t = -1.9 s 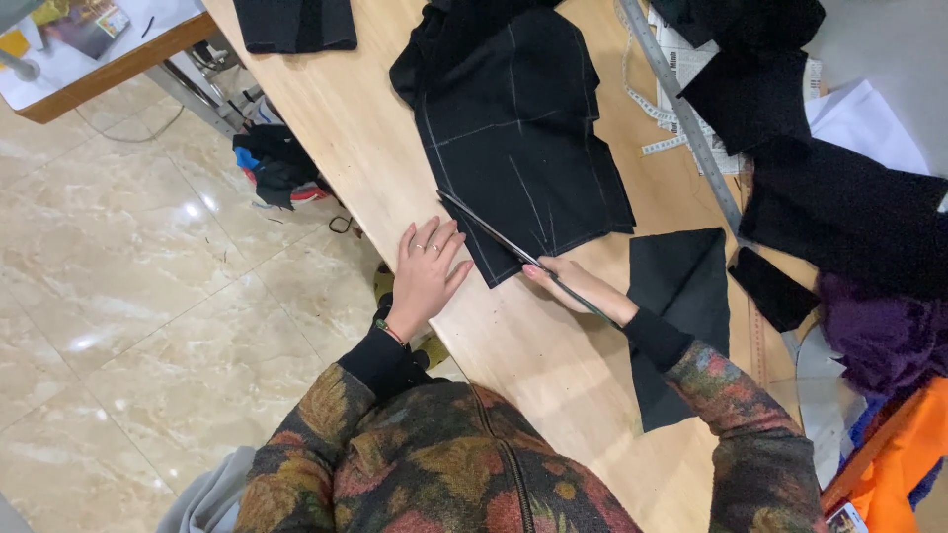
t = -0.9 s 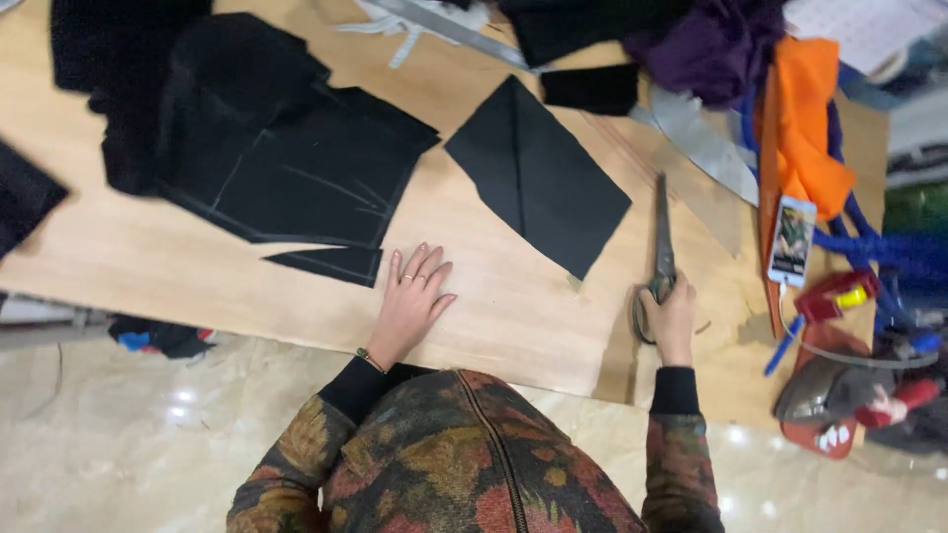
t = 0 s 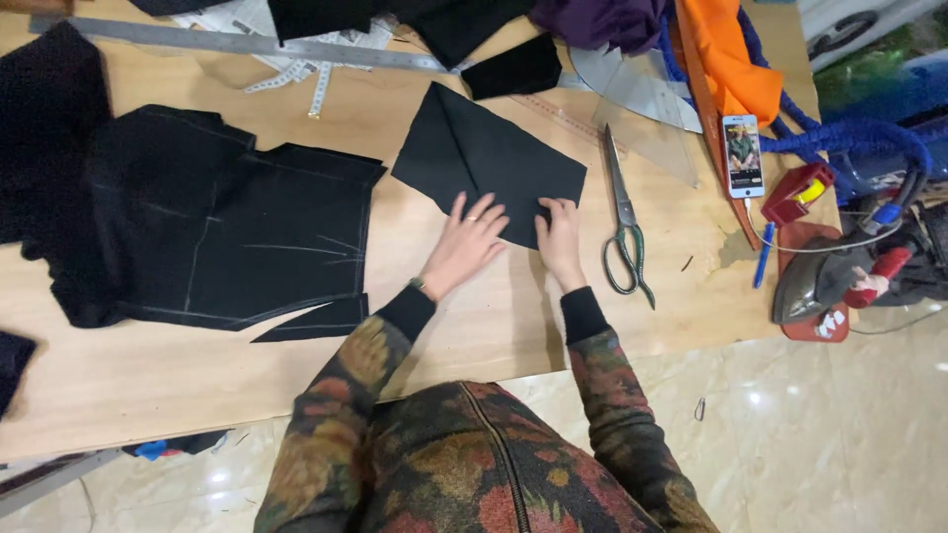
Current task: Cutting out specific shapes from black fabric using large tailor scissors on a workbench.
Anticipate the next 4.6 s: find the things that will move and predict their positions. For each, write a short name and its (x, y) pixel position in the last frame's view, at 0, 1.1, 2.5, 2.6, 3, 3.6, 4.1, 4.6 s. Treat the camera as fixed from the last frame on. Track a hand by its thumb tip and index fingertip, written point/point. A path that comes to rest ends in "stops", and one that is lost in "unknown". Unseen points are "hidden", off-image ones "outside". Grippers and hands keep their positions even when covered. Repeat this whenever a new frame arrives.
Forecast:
large chalk-marked black fabric: (222, 230) (222, 230) (222, 230) (222, 230) (222, 230) (237, 219) (201, 211) (120, 238)
plain charcoal fabric panel: (489, 163) (498, 169) (482, 187) stops
chalk-marked black fabric wedge: (323, 320) (323, 320) (345, 321) (343, 321) (338, 320) (354, 323) (509, 267) (618, 227)
left hand: (509, 247)/(508, 219) (421, 158)/(396, 142) (338, 329)/(321, 324) (335, 328)/(320, 323) (341, 323)/(331, 321) (333, 267)/(308, 250) (237, 249)/(228, 239) (375, 192)/(354, 179)
right hand: (541, 216)/(542, 200) (540, 222)/(545, 201) (364, 305)/(366, 297) (364, 308)/(364, 296) (351, 320)/(346, 306) (366, 347)/(371, 335) (518, 285)/(525, 276) (623, 231)/(634, 230)

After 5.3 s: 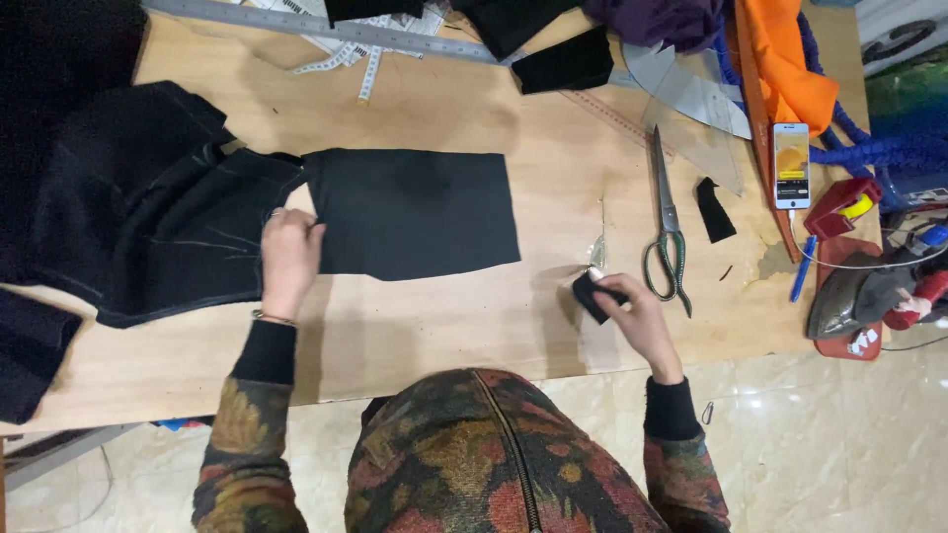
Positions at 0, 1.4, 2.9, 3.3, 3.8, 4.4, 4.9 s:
plain charcoal fabric panel: (415, 212) (426, 232) stops
chalk-marked black fabric wedge: (594, 295) (493, 284) stops
left hand: (324, 227)/(314, 222) (472, 289)/(468, 286) (421, 288)/(417, 287) (445, 308)/(437, 307) (445, 306)/(442, 306) (485, 319)/(476, 301) (490, 346)/(485, 328)
right hand: (594, 298)/(598, 286) (517, 275)/(513, 256) (528, 277)/(532, 264) (530, 278)/(532, 265) (530, 276)/(532, 264) (562, 259)/(559, 250) (658, 271)/(673, 243)

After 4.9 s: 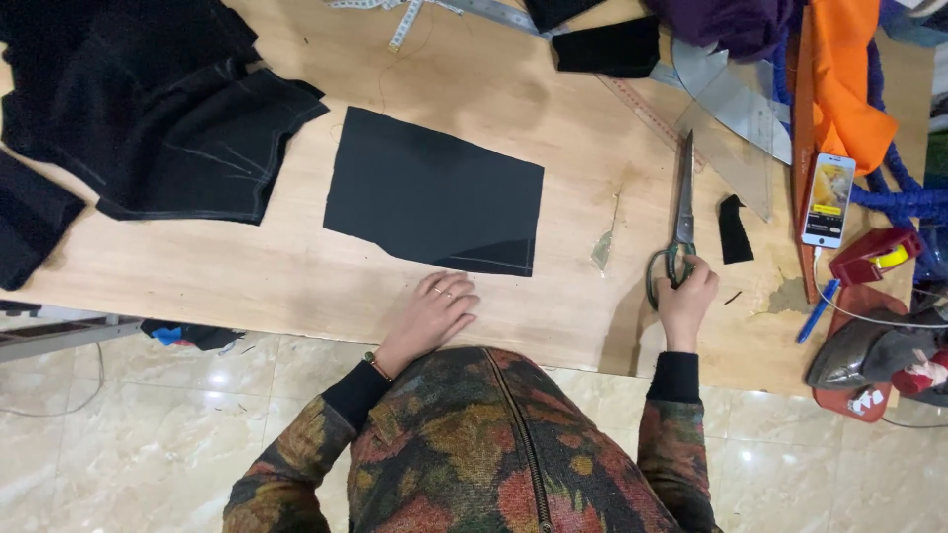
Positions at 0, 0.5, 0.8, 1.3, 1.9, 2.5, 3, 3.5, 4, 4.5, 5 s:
large tailor scissors: (684, 232) (693, 244) (667, 264) (656, 250) (628, 237) (609, 231) (599, 233) (593, 234) (575, 237) (560, 239) (556, 232)
left hand: (477, 318)/(477, 300) (502, 318)/(493, 278) (543, 309)/(524, 267) (550, 297)/(519, 256) (548, 297)/(519, 258) (548, 297)/(520, 258) (544, 294)/(497, 256) stops
right hand: (667, 283)/(690, 256) (677, 276)/(701, 253) (720, 275)/(647, 296) (708, 220)/(669, 279) (658, 232)/(637, 249) (637, 227)/(612, 225) (623, 232)/(594, 231) (617, 230)/(590, 236) (597, 234)/(575, 237) (580, 240)/(555, 232) (571, 235)/(547, 229)

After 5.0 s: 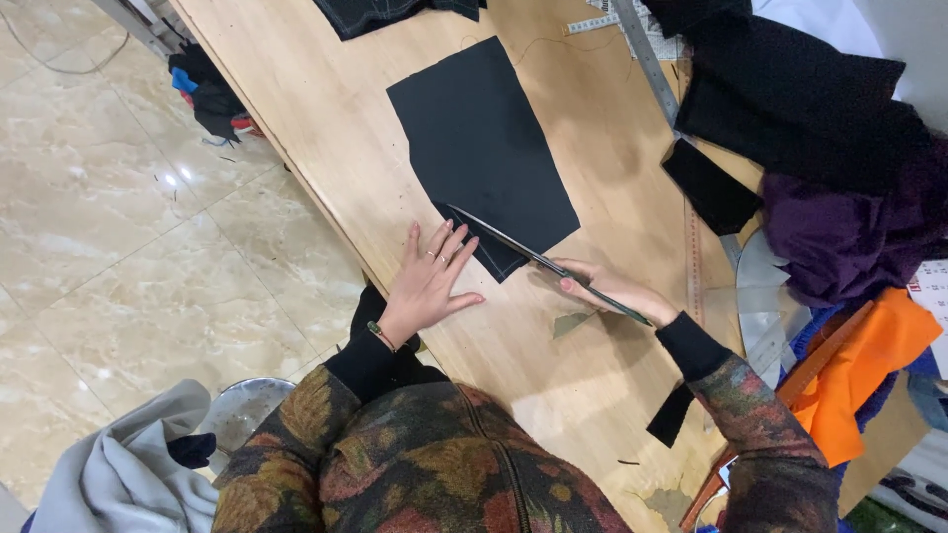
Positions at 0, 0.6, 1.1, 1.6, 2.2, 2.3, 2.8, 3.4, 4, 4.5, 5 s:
large tailor scissors: (545, 262) (539, 251) (536, 245) (536, 253) (647, 302) (644, 300) (639, 292) stops
plain charcoal fabric panel: (483, 151) (483, 151) (483, 151) (483, 151) (483, 151) (483, 151) (483, 151) (497, 161) outside outside outside
chalk-marked black fabric wedge: (492, 252) (492, 251) (491, 250) (494, 254) (499, 295) (500, 296) (470, 281) (588, 292) stops
left hand: (487, 300)/(478, 242) (487, 300)/(478, 241) (486, 301)/(477, 242) (486, 301)/(479, 242) (481, 288)/(479, 260) (479, 290)/(477, 273) (459, 259)/(457, 248) (432, 108)/(429, 94) outside (466, 228)/(496, 190) (498, 312)/(520, 270)
right hand: (553, 277)/(539, 261) (545, 266)/(532, 250) (539, 263)/(532, 241) (543, 271)/(534, 247) (617, 318)/(658, 305) (617, 322)/(656, 308) (457, 271)/(472, 249) (513, 245)/(553, 242) (490, 214)/(535, 210) outside outside

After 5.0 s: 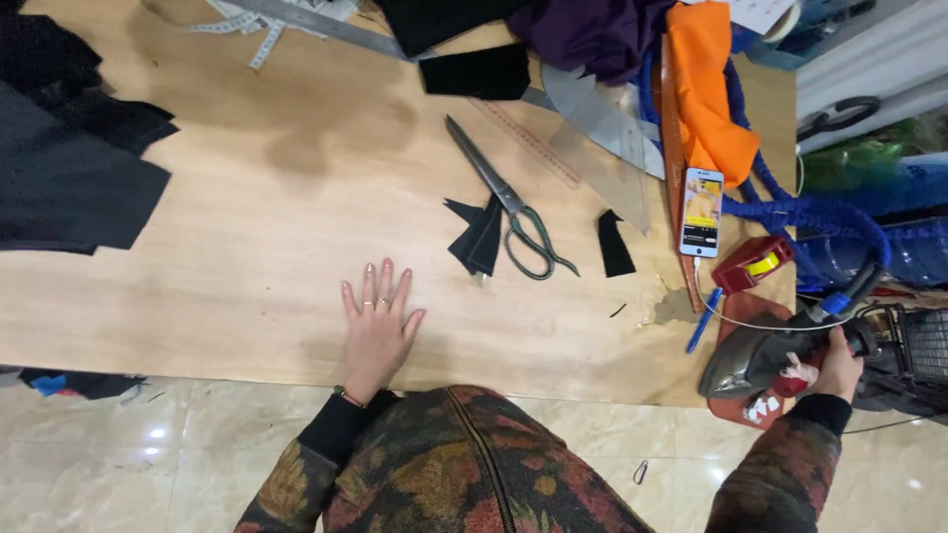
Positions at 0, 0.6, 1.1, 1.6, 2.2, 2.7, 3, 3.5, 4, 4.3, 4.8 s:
chalk-marked black fabric wedge: (478, 238) (478, 238) (478, 238) (478, 238) (478, 238) (478, 238) (478, 238) (440, 254) (450, 228) (268, 196) outside
white smartphone: (701, 212) (701, 212) (701, 212) (701, 212) (711, 170) (709, 182) (709, 182) (709, 182) (709, 182) (709, 182) hidden
left hand: (427, 312)/(410, 268) (430, 306)/(415, 263) (427, 309)/(414, 271) (426, 305)/(411, 267) (425, 307)/(412, 268) (420, 307)/(406, 269) (423, 305)/(409, 269) (423, 303)/(405, 267) (361, 344)/(354, 318) (175, 428)/(173, 403) outside
right hand: (838, 320)/(844, 332) (783, 284)/(822, 271) (714, 220)/(719, 202) (721, 216)/(743, 194) (683, 193)/(742, 177) (641, 174)/(678, 160) (452, 253)/(464, 211) (454, 261)/(465, 243) (483, 172)/(484, 144) (280, 142)/(271, 106) outside

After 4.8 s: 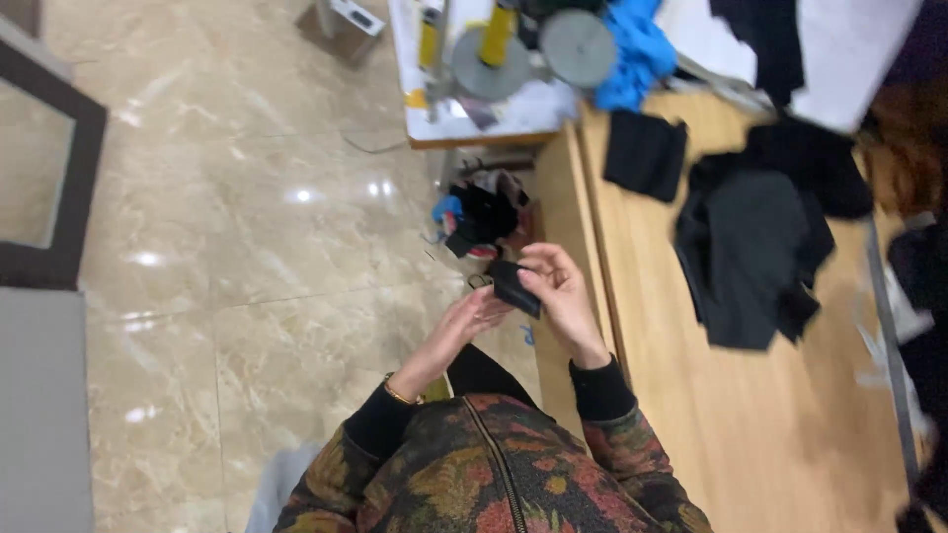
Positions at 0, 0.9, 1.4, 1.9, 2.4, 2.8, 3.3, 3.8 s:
chalk-marked black fabric wedge: (514, 287) (238, 53) outside outside outside outside outside outside
left hand: (482, 289)/(506, 280) (197, 59)/(205, 69) outside outside outside outside outside outside
right hand: (521, 270)/(531, 246) (274, 43)/(275, 32) outside outside outside outside outside outside

